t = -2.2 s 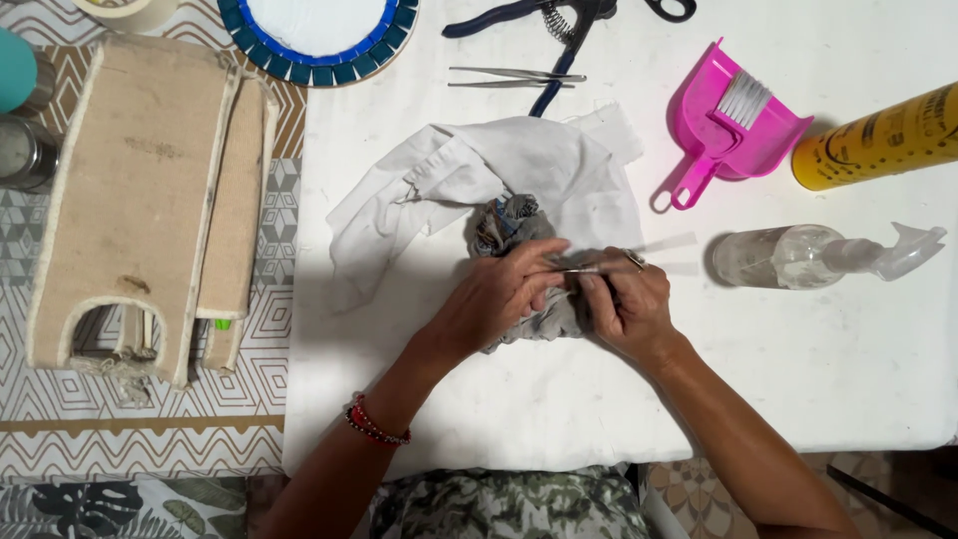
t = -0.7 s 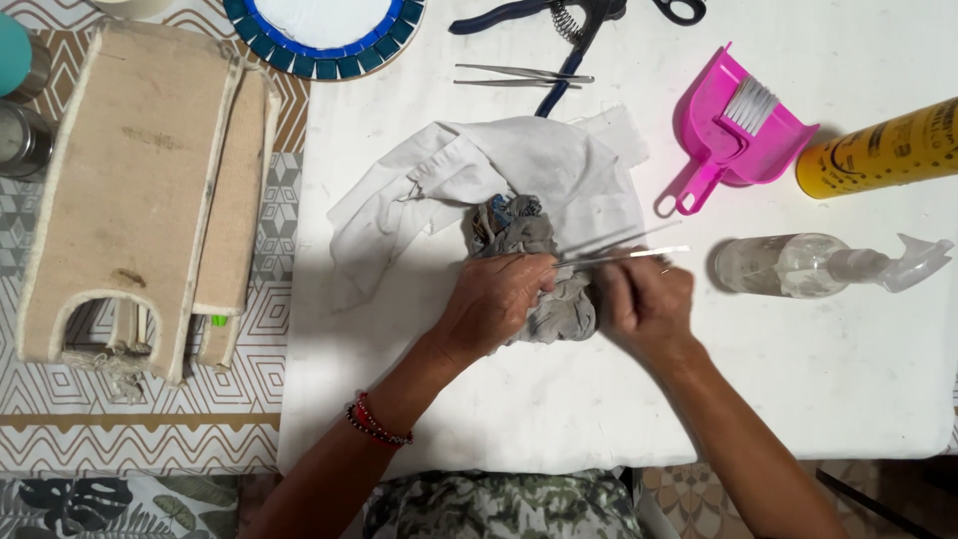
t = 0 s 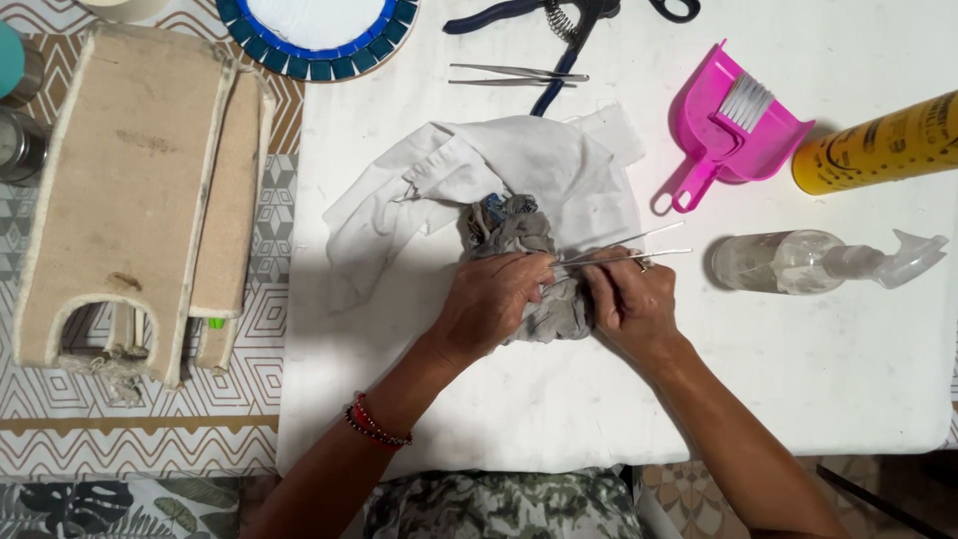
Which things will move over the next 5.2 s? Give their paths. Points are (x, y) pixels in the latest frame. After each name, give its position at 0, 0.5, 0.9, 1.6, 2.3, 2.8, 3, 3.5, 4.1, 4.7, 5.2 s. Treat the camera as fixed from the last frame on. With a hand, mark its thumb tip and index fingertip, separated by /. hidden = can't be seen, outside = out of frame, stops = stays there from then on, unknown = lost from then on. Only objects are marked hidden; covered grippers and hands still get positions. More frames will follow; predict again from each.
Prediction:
long steel tweezers: (617, 252) (615, 256) (629, 270) (620, 265) (624, 264) (613, 245) (609, 247) (588, 226) (619, 249) (608, 243) (620, 256)
small metal file with pale handle: hidden hidden hidden hidden hidden (625, 240) (595, 248) (597, 246) (596, 245) (595, 245) hidden
left hand: (542, 274)/(546, 286) (545, 274)/(548, 283) (548, 279)/(561, 275) (549, 277)/(561, 274) (547, 276)/(558, 279) (541, 271)/(553, 277) (539, 266)/(555, 272) (531, 251)/(551, 262) (543, 260)/(557, 268) (542, 263)/(558, 261) (541, 262)/(560, 259)
right hand: (590, 263)/(588, 269) (579, 266)/(575, 270) (589, 271)/(585, 268) (598, 274)/(593, 272) (592, 270)/(589, 266) (637, 254)/(630, 260) (605, 259)/(603, 263) (591, 257)/(586, 259) (580, 269)/(575, 271) (605, 257)/(597, 267) (596, 255)/(594, 254)

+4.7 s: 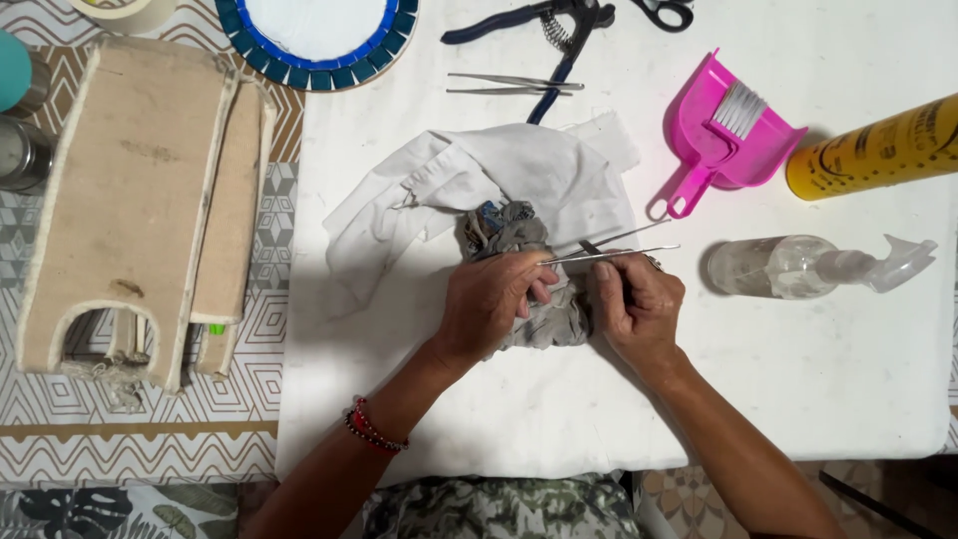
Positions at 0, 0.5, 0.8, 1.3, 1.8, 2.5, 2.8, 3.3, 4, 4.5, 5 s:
long steel tweezers: (603, 249) (616, 262) (612, 254) (612, 258) (617, 265) (614, 262) (617, 272) (596, 260) (545, 264) (533, 249) (531, 276)
small metal file with pale handle: (591, 250) hidden hidden hidden hidden hidden hidden hidden (588, 289) (591, 278) (595, 267)
left hand: (539, 268)/(554, 266) (537, 268)/(556, 264) (538, 271)/(555, 261) (540, 273)/(557, 266) (546, 274)/(562, 273) (540, 273)/(558, 271) (540, 273)/(556, 274) (537, 264)/(549, 280) (524, 249)/(522, 255) (544, 272)/(546, 267) (544, 273)/(541, 282)
right hand: (601, 263)/(593, 272) (592, 260)/(590, 259) (609, 264)/(599, 257) (602, 268)/(593, 259) (577, 273)/(570, 267) (601, 271)/(594, 266) (588, 270)/(582, 270) (578, 282)/(574, 276) (557, 289)/(560, 274) (556, 308)/(554, 285) (568, 296)/(560, 264)

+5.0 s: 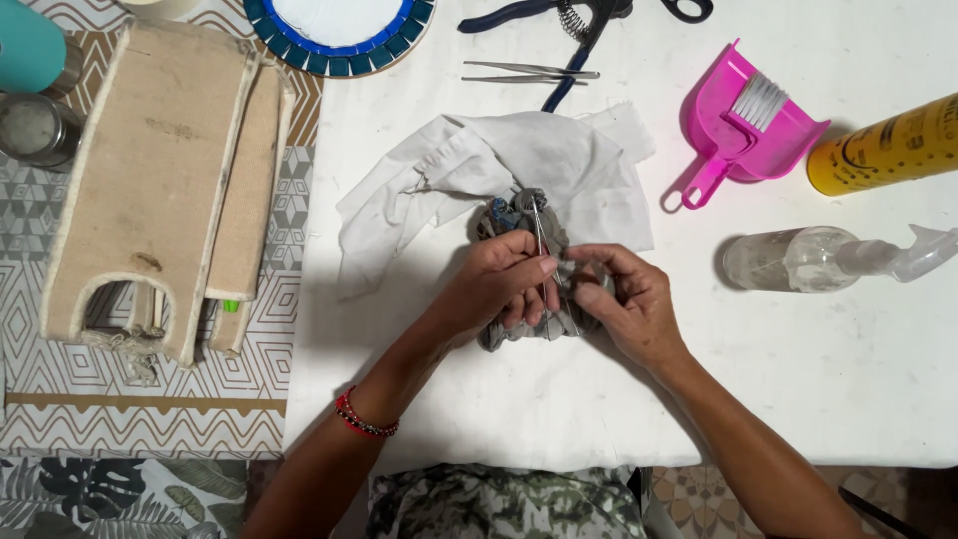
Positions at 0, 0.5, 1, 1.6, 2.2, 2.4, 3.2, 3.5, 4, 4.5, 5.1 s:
long steel tweezers: (542, 262) (540, 264) (541, 266) (533, 267) (528, 265) (528, 265) (529, 267) (530, 264) (531, 264) (529, 265) (522, 266)
small metal file with pale handle: (607, 254) (612, 241) (627, 259) (603, 206) (609, 190) (595, 192) (585, 196) (587, 192) (582, 193) (578, 203) (597, 189)
right hand: (579, 284)/(571, 253) (611, 259)/(618, 239) (631, 253)/(610, 243) (579, 199)/(587, 209) (600, 175)/(599, 191) (581, 182)/(584, 198) (554, 195)/(568, 206) (556, 192)/(568, 205) (545, 193)/(564, 205) (548, 203)/(562, 214) (581, 175)/(584, 193)

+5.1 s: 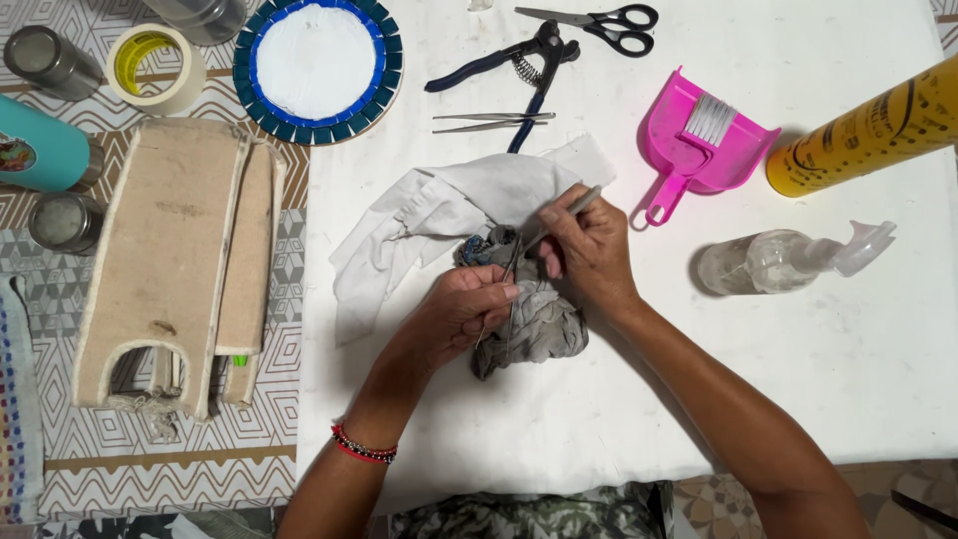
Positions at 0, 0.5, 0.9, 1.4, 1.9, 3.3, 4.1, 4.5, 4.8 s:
long steel tweezers: (503, 295) (507, 294) (508, 294) (524, 307) (529, 276) (475, 261) (453, 263) (494, 289) (499, 278)
small metal file with pale handle: (560, 219) (559, 219) (556, 225) (547, 250) (610, 269) (529, 284) (577, 243) (586, 253) (586, 253)
left hand: (517, 288)/(517, 290) (520, 290)/(517, 293) (520, 291)/(518, 293) (527, 307)/(523, 299) (538, 300)/(527, 288) (457, 241)/(503, 239) (458, 265)/(506, 225) (500, 295)/(544, 257) (489, 273)/(526, 237)
right hand: (544, 207)/(549, 223) (544, 206)/(550, 225) (532, 220)/(544, 230) (517, 253)/(532, 253) (610, 247)/(590, 262) (542, 298)/(533, 294) (582, 258)/(582, 250) (544, 291)/(530, 274) (551, 284)/(544, 270)

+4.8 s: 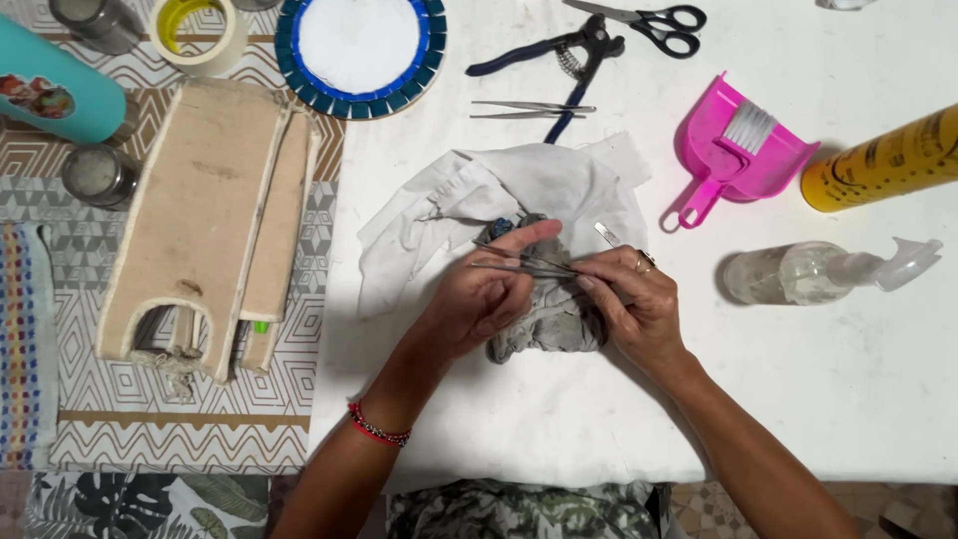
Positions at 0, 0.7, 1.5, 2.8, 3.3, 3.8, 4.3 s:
long steel tweezers: (527, 269) (533, 259) (652, 183) (618, 205) (613, 206) (569, 231) (431, 286)
slim steel tweezers: (533, 109) (533, 109) (533, 109) (604, 211) (602, 194) (556, 223) (431, 284)
left hand: (518, 263)/(556, 231) (529, 258)/(543, 258) (494, 183)/(495, 186) (625, 252)/(622, 254) (614, 239)/(621, 232) (583, 199)/(524, 172) (353, 221)/(387, 241)
right hand: (579, 279)/(573, 265) (566, 296)/(561, 276) (638, 250)/(638, 231) (606, 257)/(591, 258) (599, 267)/(589, 250) (582, 282)/(578, 265) (462, 306)/(453, 282)

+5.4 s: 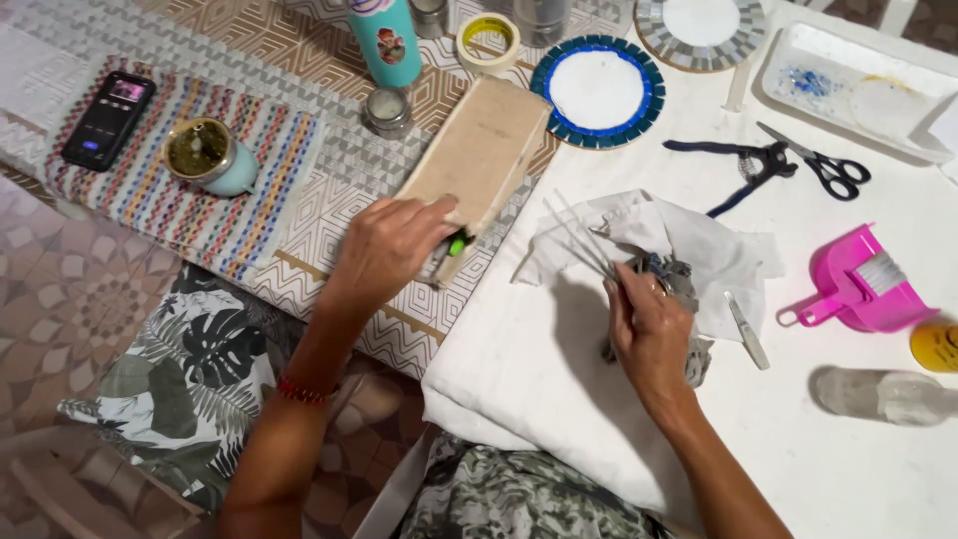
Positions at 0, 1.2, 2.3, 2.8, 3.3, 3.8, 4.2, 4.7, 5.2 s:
black-handled scissors: (816, 162) (816, 162) (845, 174) (536, 357) hidden hidden hidden hidden hidden
beige canvas tool case: (472, 172) (477, 189) (473, 193) (471, 184) (476, 196) (459, 196) stops
translucent plastic stick: (741, 82) (741, 82) (741, 82) (741, 82) (741, 82) (741, 82) (741, 82) (696, 165) (650, 249)
left hand: (448, 230)/(452, 211) (467, 292)/(472, 248) (467, 295)/(459, 297) (493, 233)/(484, 244) (524, 264)/(501, 256) (479, 290)/(483, 280) (644, 294)/(613, 298) (690, 304)/(678, 290) (604, 201)/(615, 188)
right hand: (607, 288)/(610, 271) (733, 238)/(730, 223) (866, 213)/(832, 214) (545, 397)/(556, 368) (472, 277)/(479, 272) (563, 343)/(554, 312) (791, 116)/(795, 99) (754, 119)/(766, 120) (654, 273)/(655, 260)

